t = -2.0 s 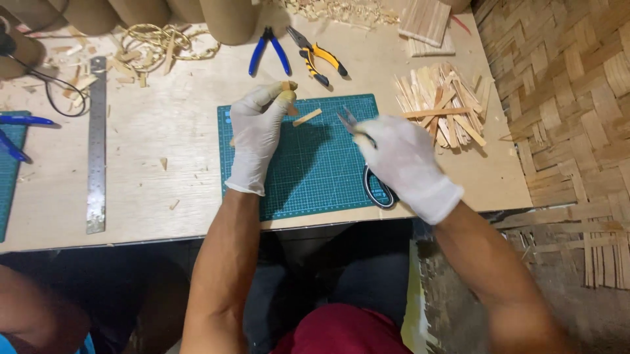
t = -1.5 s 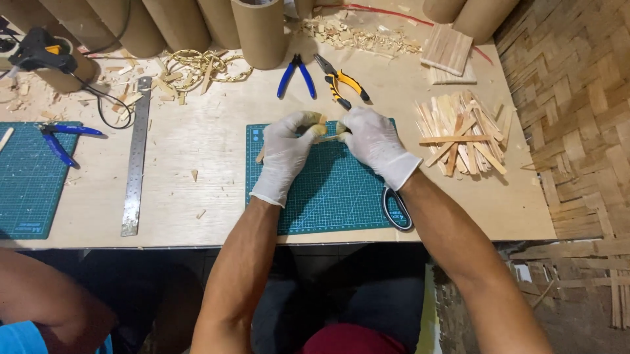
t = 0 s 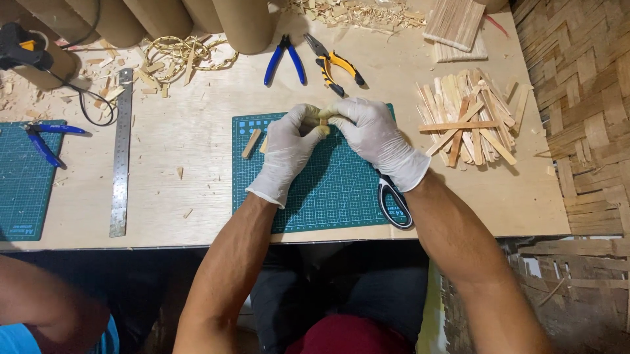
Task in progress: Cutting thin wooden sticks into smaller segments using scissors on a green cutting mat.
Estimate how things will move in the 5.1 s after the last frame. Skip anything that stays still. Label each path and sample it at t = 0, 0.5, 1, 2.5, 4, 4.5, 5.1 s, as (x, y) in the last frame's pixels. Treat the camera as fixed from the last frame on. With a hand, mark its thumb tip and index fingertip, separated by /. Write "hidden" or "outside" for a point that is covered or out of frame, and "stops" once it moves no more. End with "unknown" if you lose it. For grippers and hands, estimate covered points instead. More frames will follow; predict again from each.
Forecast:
short narrow wooden stick piece: (325, 118) (327, 128) (328, 138) (336, 161) stops
left hand: (332, 131)/(323, 119) (331, 132)/(327, 122) (322, 121)/(316, 109) (324, 129)/(323, 118) (322, 124)/(322, 114) stops
right hand: (326, 116)/(323, 114) (323, 119)/(322, 109) (327, 121)/(324, 113) (325, 124)/(322, 114) (318, 118)/(315, 108) (321, 117)/(315, 112) (327, 115)/(324, 93)

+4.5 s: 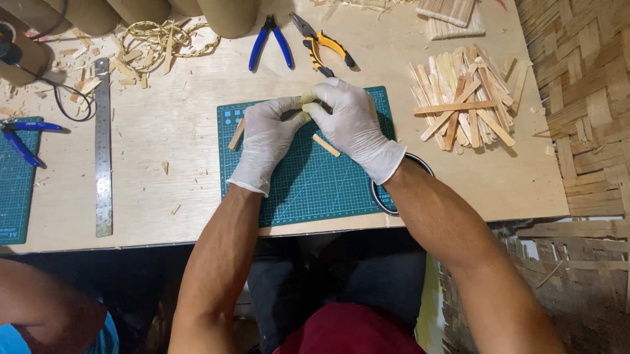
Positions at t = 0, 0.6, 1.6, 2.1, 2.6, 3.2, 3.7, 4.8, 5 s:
black and white scissors: (380, 191) (380, 191) (382, 155) (331, 93) (327, 79) (357, 53) (377, 50) (361, 59) (353, 67)
short pale wooden stick piece: (303, 104) (308, 100) (312, 111) (320, 124) (326, 126) (330, 122) (332, 116) stops
left hand: (316, 113)/(311, 102) (314, 109)/(310, 100) (313, 111)/(312, 108) (329, 133)/(333, 130) (342, 137)/(345, 133) (343, 142)/(341, 111) (331, 129)/(331, 110) (337, 122)/(344, 121) (333, 123)/(343, 124)
right hand: (309, 103)/(303, 98) (315, 101)/(311, 77) (404, 173)/(404, 168) (319, 124)/(345, 95) (322, 121)/(337, 96) (338, 105)/(359, 86) (340, 98)/(364, 82) (332, 110)/(353, 90) (335, 112)/(353, 92)

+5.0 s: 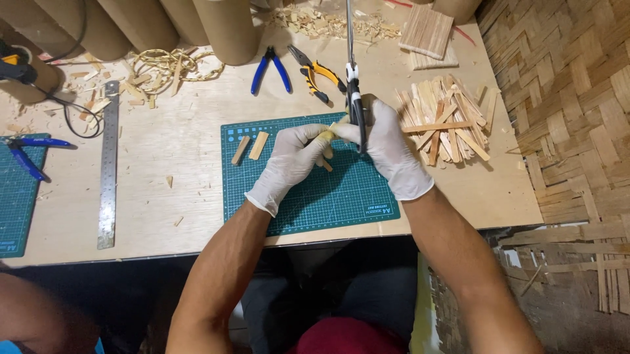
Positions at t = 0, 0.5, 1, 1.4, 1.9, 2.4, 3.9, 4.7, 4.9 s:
black and white scissors: (353, 87) (370, 162) (368, 167) (360, 165) (358, 166) stops
short pale wooden stick piece: (329, 133) (329, 131) (336, 139) (338, 143) (337, 145) (337, 145) (333, 146) (334, 138) (328, 132)
pale thin wooden stick: (340, 122) (333, 126) (338, 135) (341, 140) (340, 141) (339, 141) (335, 151) (337, 143) (333, 132)
left hand: (332, 138)/(340, 139) (329, 139)/(339, 137) (334, 148)/(345, 148) (337, 150)/(348, 153) (336, 152)/(348, 154) (336, 153)/(347, 156) (333, 153)/(343, 150) (332, 135)/(336, 128) (335, 139)/(335, 132)
right hand: (333, 128)/(349, 111) (389, 189)/(388, 180) (384, 192)/(387, 190) (376, 186)/(382, 187) (373, 190)/(379, 189) (371, 190)/(384, 189) (358, 187)/(376, 195) (340, 142)/(340, 133) (328, 132)/(330, 124)

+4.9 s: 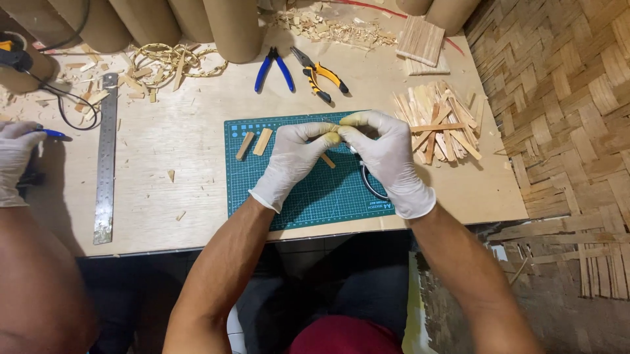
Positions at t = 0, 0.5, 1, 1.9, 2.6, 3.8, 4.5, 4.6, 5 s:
short pale wooden stick piece: (337, 128) hidden hidden (306, 114) (310, 120) (309, 122) (304, 116) (299, 113) (305, 114)
pale thin wooden stick: (341, 129) (374, 136) hidden hidden hidden hidden hidden hidden hidden
long orange-brown wooden stick: (436, 127) (436, 127) (436, 127) (436, 127) (412, 95) (314, 97) (301, 96) (293, 94) (301, 101)
left hand: (343, 136)/(342, 129) (294, 114)/(297, 111) (326, 133)/(324, 118) (308, 119)/(310, 99) (314, 115)/(310, 99) (316, 117)/(310, 107) (308, 116)/(303, 106) (303, 113)/(297, 105) (309, 114)/(308, 104)
right hand: (336, 128)/(339, 120) (379, 119)/(381, 112) (433, 129)/(436, 120) (430, 130)/(426, 117) (402, 115)/(408, 105) (311, 118)/(309, 109) (304, 120)/(306, 110) (303, 127)/(307, 115) (311, 124)/(311, 118)

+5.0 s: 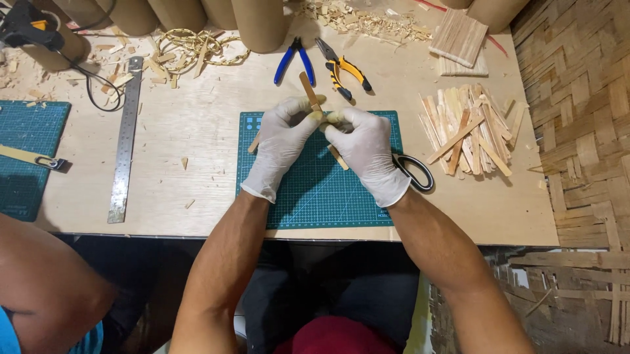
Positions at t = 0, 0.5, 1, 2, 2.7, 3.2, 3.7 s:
long orange-brown wooden stick: (313, 100) (320, 112) (325, 110) (326, 116) (286, 93) (292, 97) (290, 97)
left hand: (324, 113)/(323, 102) (335, 124)/(330, 112) (328, 128)/(328, 117) (324, 130)/(323, 120) (311, 104)/(302, 95) (315, 111)/(310, 102) (312, 110)/(309, 100)

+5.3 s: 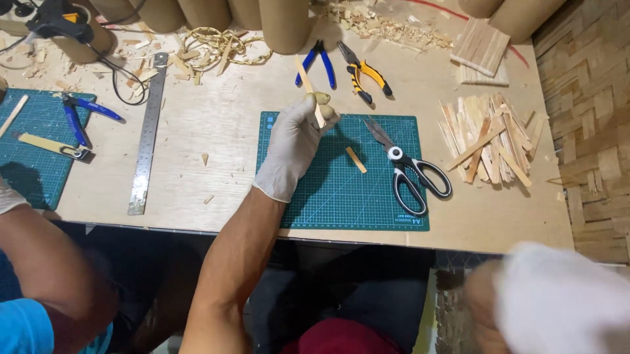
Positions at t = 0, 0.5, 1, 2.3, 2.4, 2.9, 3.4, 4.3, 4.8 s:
black and white scissors: (399, 160) (399, 160) (399, 160) (399, 160) (399, 160) (397, 163) (430, 127) (391, 99) (409, 94)
long orange-brown wooden stick: (310, 92) (322, 91) (331, 95) (244, 64) (268, 64) (354, 104) (353, 107) (368, 124) (350, 104)
left hand: (314, 96)/(326, 96) (336, 101)/(346, 105) (334, 106)/(342, 113) (260, 75)/(275, 74) (283, 79)/(297, 82) (349, 121)/(349, 135) (357, 127)/(363, 137) (361, 147)/(368, 153) (352, 129)/(356, 128)

